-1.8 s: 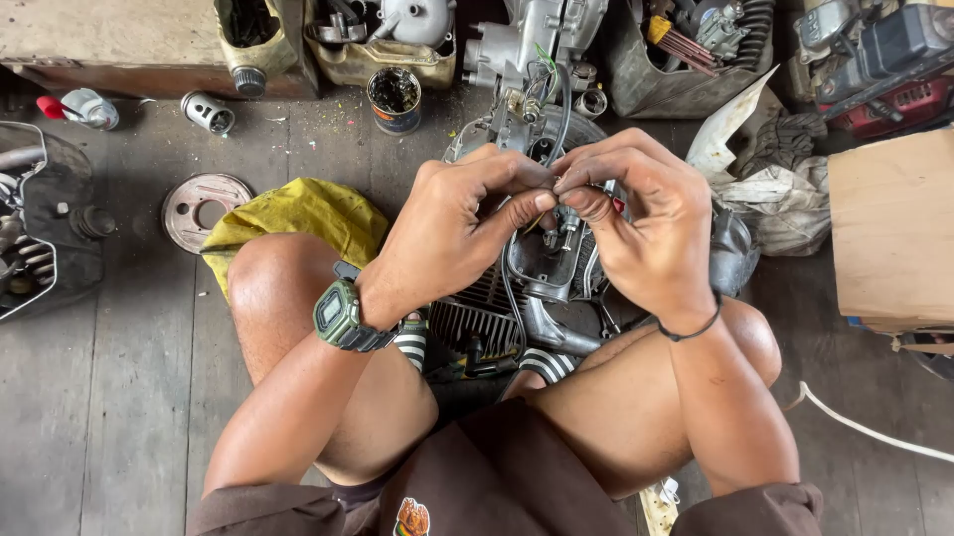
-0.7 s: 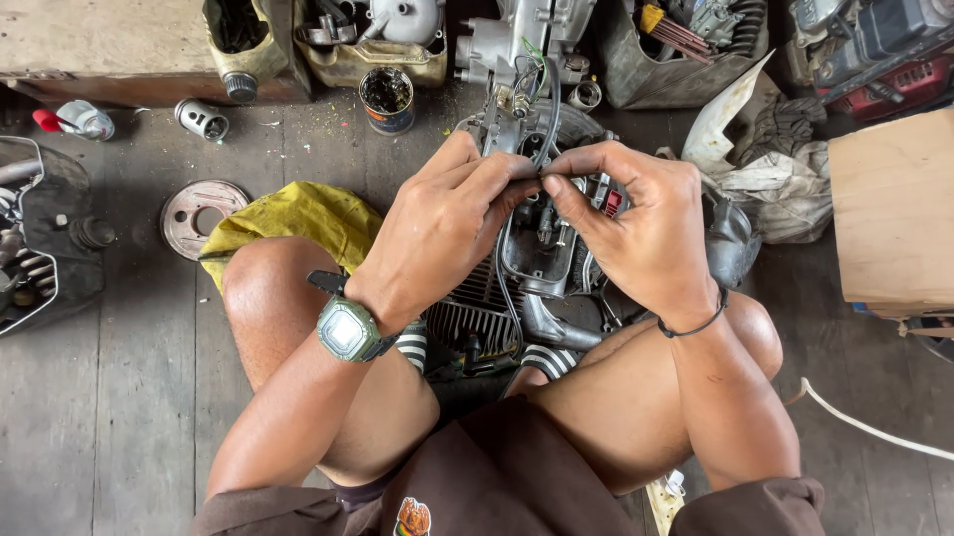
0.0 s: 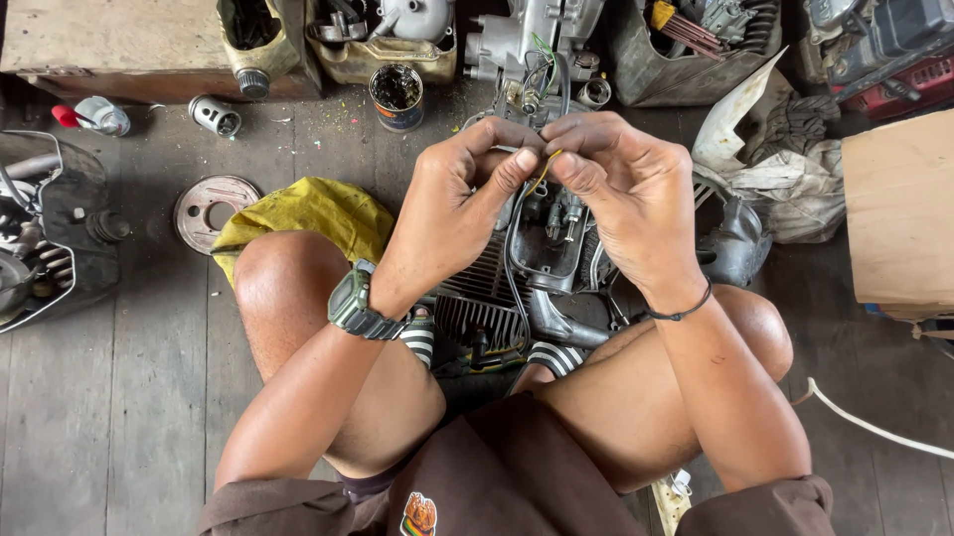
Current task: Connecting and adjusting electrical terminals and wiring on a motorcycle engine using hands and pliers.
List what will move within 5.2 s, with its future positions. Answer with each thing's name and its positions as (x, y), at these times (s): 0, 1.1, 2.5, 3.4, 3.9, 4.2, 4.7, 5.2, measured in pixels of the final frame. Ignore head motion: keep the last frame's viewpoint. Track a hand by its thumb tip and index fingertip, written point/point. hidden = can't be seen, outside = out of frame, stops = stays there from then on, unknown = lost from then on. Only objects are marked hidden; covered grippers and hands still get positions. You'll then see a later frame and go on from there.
left hand: (529, 161)/(539, 156) (508, 157)/(532, 157) (523, 173)/(528, 170) (531, 189)/(532, 170) (531, 192)/(535, 176) (536, 189)/(536, 168) (533, 189)/(536, 179) (540, 194)/(548, 179)
right hand: (551, 171)/(553, 156) (553, 166)/(565, 163) (566, 171)/(592, 142) (564, 174)/(569, 154) (560, 186)/(566, 170) (552, 187)/(558, 171) (551, 195)/(561, 177) (560, 194)/(579, 181)

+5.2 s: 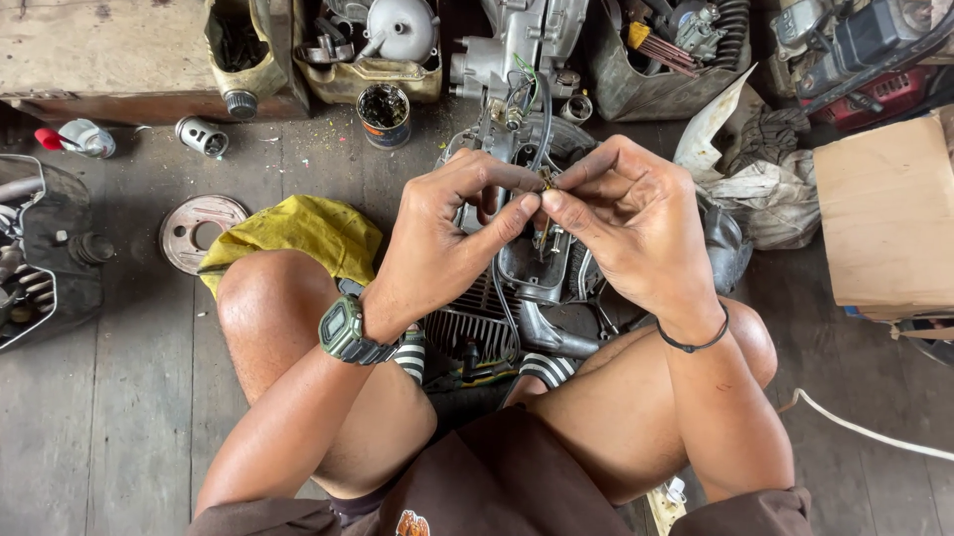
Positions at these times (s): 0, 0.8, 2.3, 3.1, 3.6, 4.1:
short yellow wire: (546, 182) (543, 205) (526, 231) (529, 235) (525, 231) (520, 235)
left hand: (529, 207)/(536, 193) (533, 243)/(528, 219) (521, 240)/(521, 233) (529, 246)/(520, 248) (520, 235)/(519, 244) (514, 244)/(517, 247)
right hand: (548, 207)/(566, 194) (543, 228)/(534, 171) (544, 241)/(547, 213) (546, 247)/(553, 228) stops

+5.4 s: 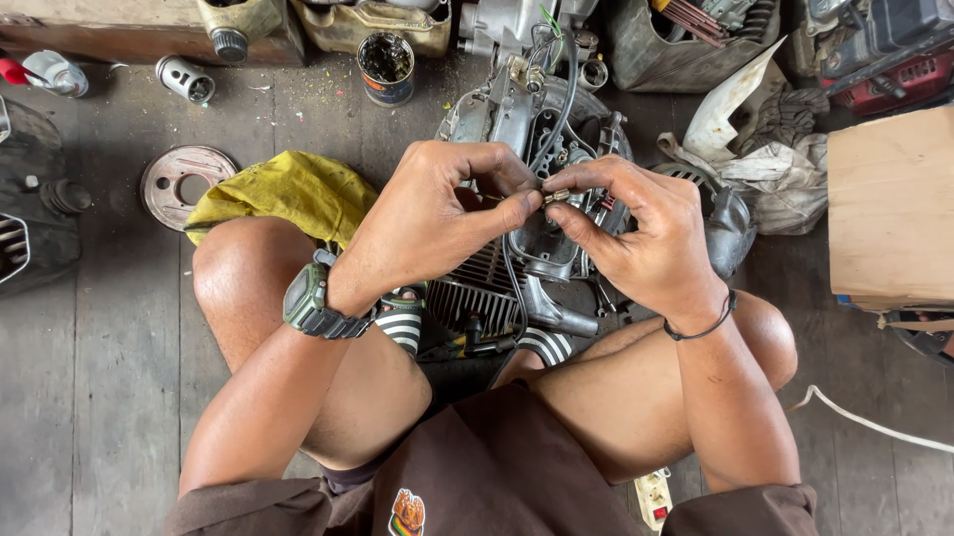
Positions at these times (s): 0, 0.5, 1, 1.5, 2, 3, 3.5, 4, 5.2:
short yellow wire: (495, 197) (492, 198) (370, 169) hidden hidden (308, 174) (333, 171) (360, 167) (483, 218)
small metal wire terminal: (556, 197) (555, 199) (444, 145) hidden hidden (385, 159) (403, 156) (435, 158) (556, 225)
green and black handled pliers: (401, 302) (401, 302) (401, 302) (401, 302) (401, 302) (368, 274) (358, 280) (334, 294) (535, 210)
left hand: (524, 204)/(527, 198) (523, 210)/(523, 205) (421, 164)/(406, 163) (321, 168)/(306, 162) (329, 159)/(316, 155) (357, 176)/(361, 178) (377, 174)/(382, 173) (408, 173)/(412, 175) (522, 236)/(517, 239)
right hand: (548, 216)/(559, 188) (544, 214)/(554, 187) (481, 350)/(473, 325) (459, 307)/(452, 275) (473, 314)/(465, 296) (386, 286)/(400, 268) (382, 270)/(389, 256) (382, 323)/(376, 296) (523, 254)/(559, 220)

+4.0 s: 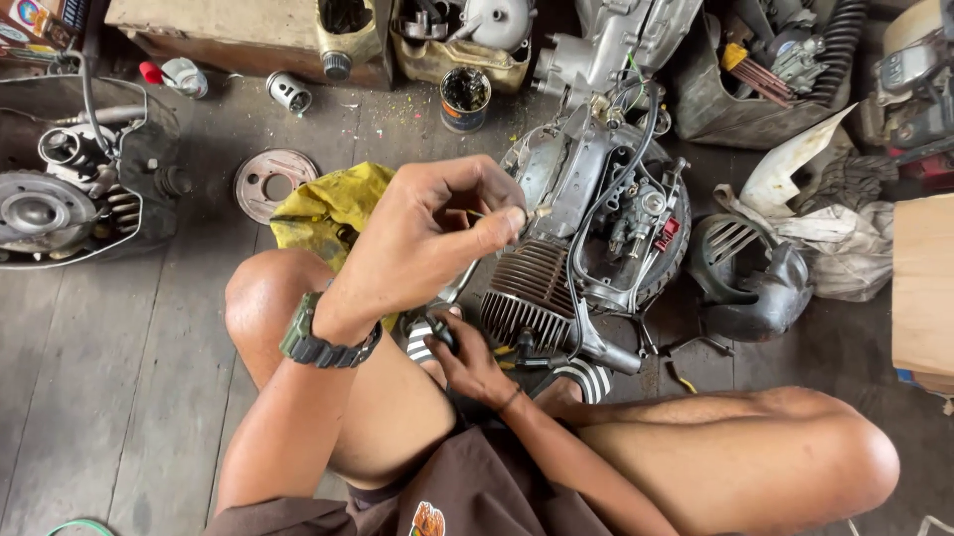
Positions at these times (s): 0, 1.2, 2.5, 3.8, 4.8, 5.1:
short yellow wire: (471, 213) (582, 275) (585, 285) (577, 272) stops
small metal wire terminal: (541, 213) (653, 290) (651, 306) (648, 299) stops
green and black handled pliers: (443, 331) (653, 289) stops
left hand: (515, 223)/(517, 225) (618, 297)/(612, 299) (619, 302)/(610, 312) (617, 289)/(610, 296) stops
right hand: (432, 343)/(429, 316) (599, 305)/(640, 278) (611, 296)/(621, 288) (610, 283)/(653, 294) (612, 289)/(660, 291) (602, 283)/(657, 242)

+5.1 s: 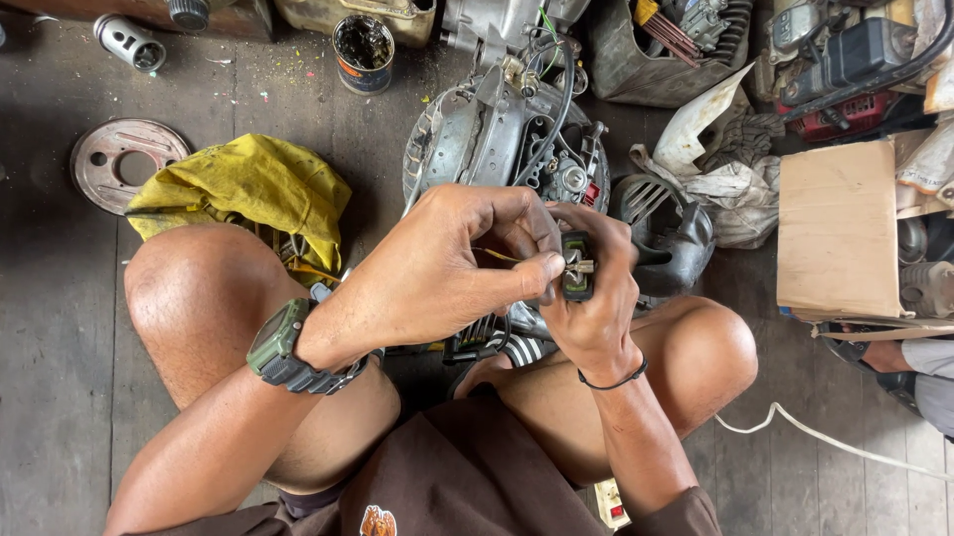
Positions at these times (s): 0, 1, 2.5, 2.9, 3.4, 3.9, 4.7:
short yellow wire: (498, 255) (498, 264) (519, 247) (486, 233) (510, 242) (542, 248) (519, 143)
small metal wire terminal: (580, 266) (580, 278) (574, 249) (523, 235) (553, 239) (580, 243) hidden
green and black handled pliers: (575, 266) (578, 271) (570, 249) (599, 235) (632, 233) (659, 244) (708, 228)
left hand: (543, 270)/(540, 274) (542, 281)/(542, 281) (541, 252)/(538, 253) (496, 240)/(492, 227) (525, 254)/(529, 231) (532, 279)/(567, 251) (510, 167)/(511, 127)
right hand: (531, 257)/(584, 210) (533, 260)/(570, 234) (546, 243)/(576, 178) (548, 247)/(553, 218) (567, 240)/(596, 211) (585, 242)/(613, 226) (688, 218)/(714, 189)

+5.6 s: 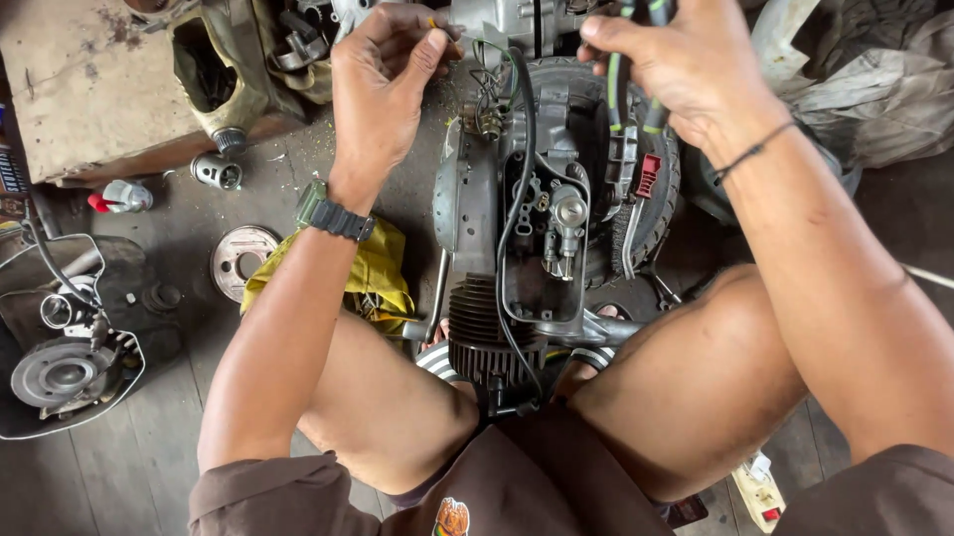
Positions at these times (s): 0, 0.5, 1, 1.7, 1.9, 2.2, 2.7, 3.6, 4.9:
short yellow wire: (435, 24) (455, 56) (484, 67) (486, 69) hidden hidden hidden hidden hidden
green and black handled pliers: (638, 37) (578, 48) (567, 61) (571, 60) (574, 57) (577, 53) (580, 55) (582, 60) (589, 30)
left hand: (444, 42)/(439, 24) (454, 64)/(461, 59) (497, 71)/(489, 87) (485, 81)/(489, 72) (490, 88)/(482, 82) (493, 89)/(469, 76) (482, 79)/(483, 50) (481, 86)/(487, 56) (480, 83)/(494, 65)
right hand: (591, 30)/(597, 13) (543, 61)/(538, 26) (538, 62)/(536, 42) (524, 58)/(536, 61) (540, 66)/(536, 54) (544, 67)/(541, 54) (541, 65)/(544, 57) (548, 63)/(546, 61) (535, 36)/(549, 20)

